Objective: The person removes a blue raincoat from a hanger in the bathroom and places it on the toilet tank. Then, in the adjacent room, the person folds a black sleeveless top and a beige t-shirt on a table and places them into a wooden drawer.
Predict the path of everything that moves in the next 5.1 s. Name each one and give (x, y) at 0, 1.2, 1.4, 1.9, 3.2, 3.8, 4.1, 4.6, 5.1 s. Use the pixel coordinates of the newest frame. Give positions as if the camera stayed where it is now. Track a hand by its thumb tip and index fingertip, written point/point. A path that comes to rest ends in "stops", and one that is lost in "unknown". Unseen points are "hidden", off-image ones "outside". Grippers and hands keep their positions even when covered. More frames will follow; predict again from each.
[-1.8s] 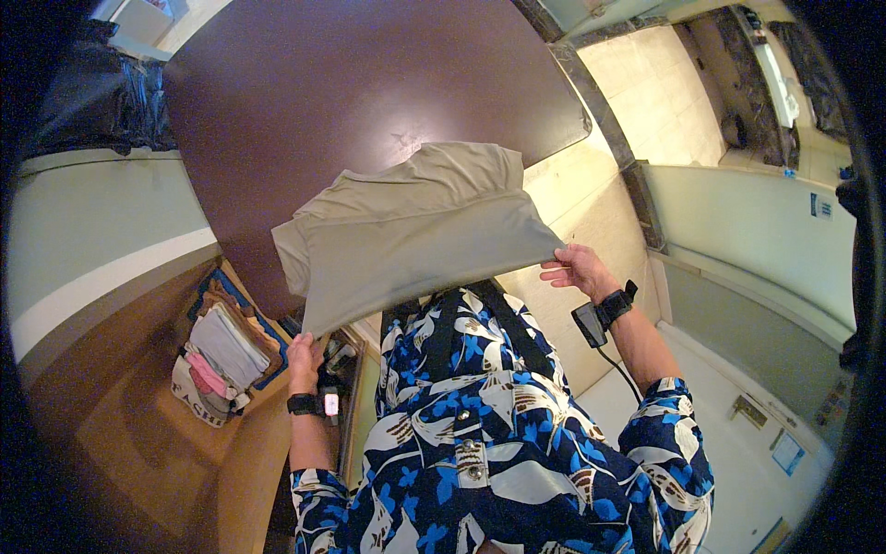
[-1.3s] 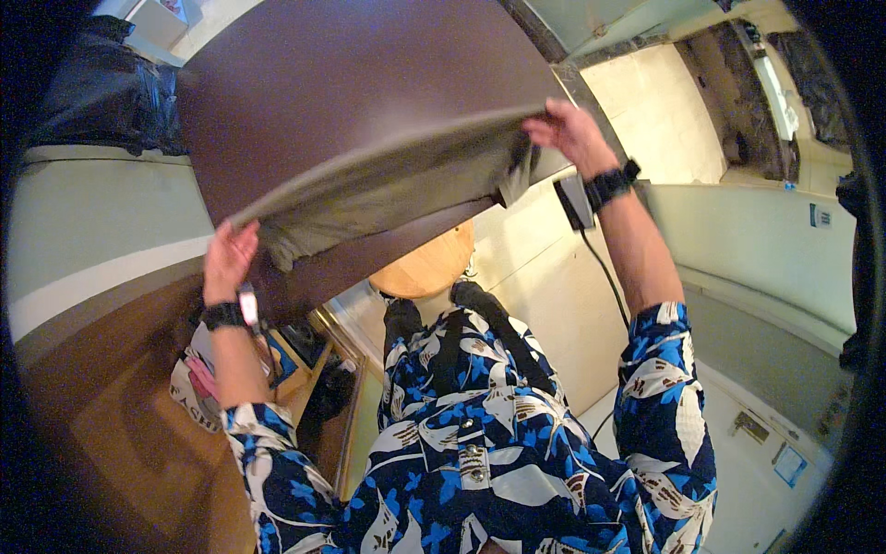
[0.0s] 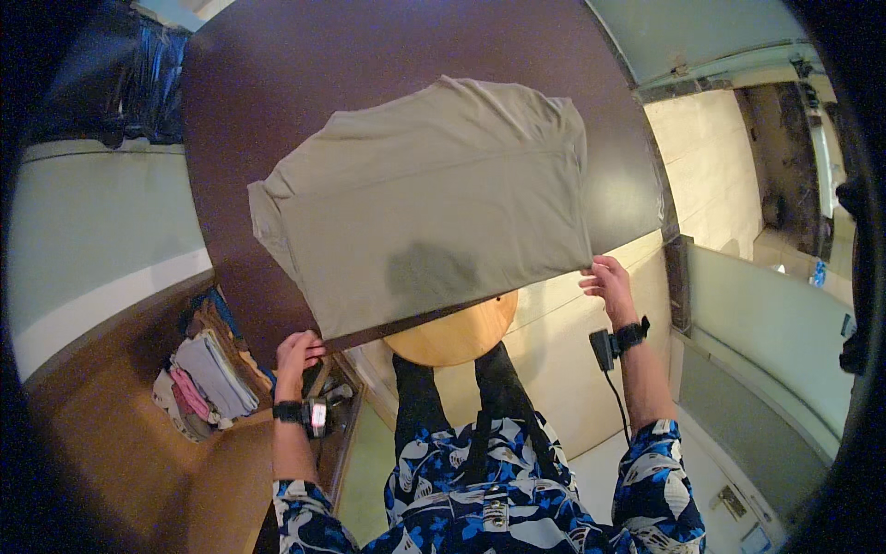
beige t-shirt: (426, 208) (412, 204) (400, 201) (408, 195) (426, 196) (433, 207) (424, 187) (430, 175) (426, 169)
left hand: (308, 334)/(312, 336) (288, 261)/(260, 239) (262, 265)/(235, 249) (270, 261)/(246, 241) (283, 200)/(276, 196) (242, 256)/(236, 250) (234, 280)/(226, 276) (209, 224)/(201, 218) (312, 284)/(301, 255)

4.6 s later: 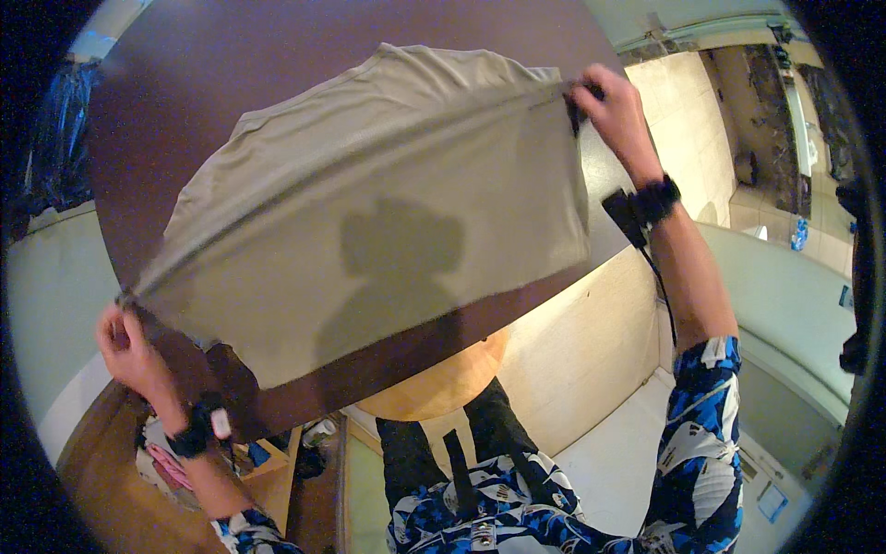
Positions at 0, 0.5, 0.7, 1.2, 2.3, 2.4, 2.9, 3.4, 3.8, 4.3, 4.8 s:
beige t-shirt: (374, 208) (366, 190) (369, 189) (378, 204) (357, 236) (341, 243) (355, 240) (352, 240) (382, 223) (392, 226) (381, 223)
left hand: (124, 310)/(115, 304) (256, 354)/(234, 325) (268, 373)/(255, 350) (223, 375)/(221, 364) (279, 359)/(248, 326) (246, 363)/(213, 341) (199, 312)/(195, 320) (186, 313)/(183, 312) (215, 315)/(211, 294) (301, 383)/(276, 370) (334, 383)/(320, 373)
right hand: (566, 89)/(570, 80) (551, 217)/(547, 191) (561, 244)/(551, 223) (590, 218)/(585, 209) (478, 138)/(467, 98) (466, 184)/(444, 147) (431, 366)/(409, 350) (393, 368)/(386, 360) (388, 366)/(387, 362) (363, 338)/(353, 328) (324, 271)/(317, 243)

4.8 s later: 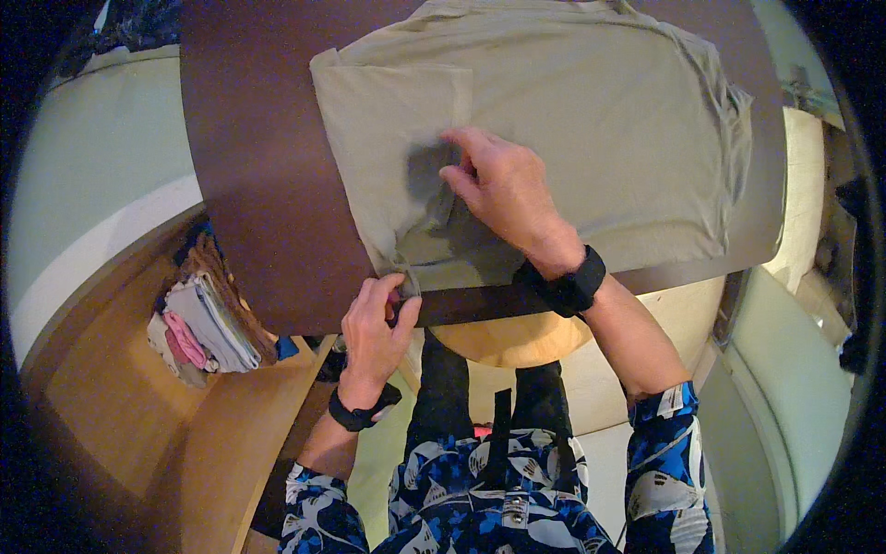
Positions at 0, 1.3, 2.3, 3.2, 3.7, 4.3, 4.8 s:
beige t-shirt: (533, 138) (543, 143) (555, 139) (561, 148) (558, 154) (569, 153) (564, 145)
left hand: (410, 297)/(399, 282) (367, 203)/(375, 169) (355, 69)/(357, 54) (373, 43)/(364, 42) (363, 41)/(350, 32) (472, 128)/(483, 87) (542, 142)/(553, 95)
right hand: (450, 168)/(453, 134) (444, 291)/(437, 280) (452, 223)/(455, 215) (453, 224)/(460, 223) (443, 284)/(432, 261) (700, 220)/(702, 212) (686, 158)/(687, 165)

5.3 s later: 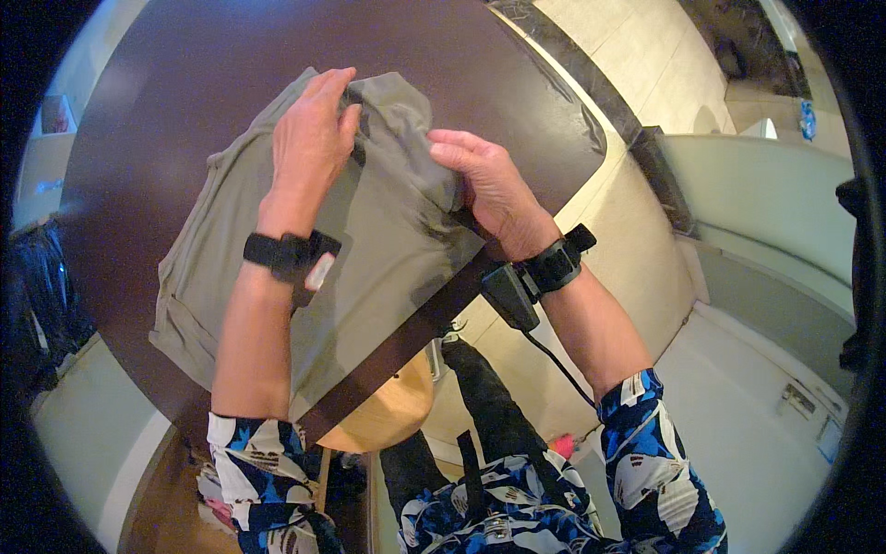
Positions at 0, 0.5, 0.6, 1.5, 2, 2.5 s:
beige t-shirt: (332, 235) (347, 257) (341, 262) (305, 255) stops
left hand: (351, 106)/(347, 72) (379, 89)/(383, 82) (365, 82)/(373, 83) (268, 143)/(257, 136) (262, 146)/(266, 147) (278, 155)/(276, 151)
right hand: (433, 144)/(426, 136) (435, 161)/(436, 145) (422, 171)/(423, 146) (388, 262)/(375, 220) (390, 248)/(377, 211) (316, 100)/(315, 92)

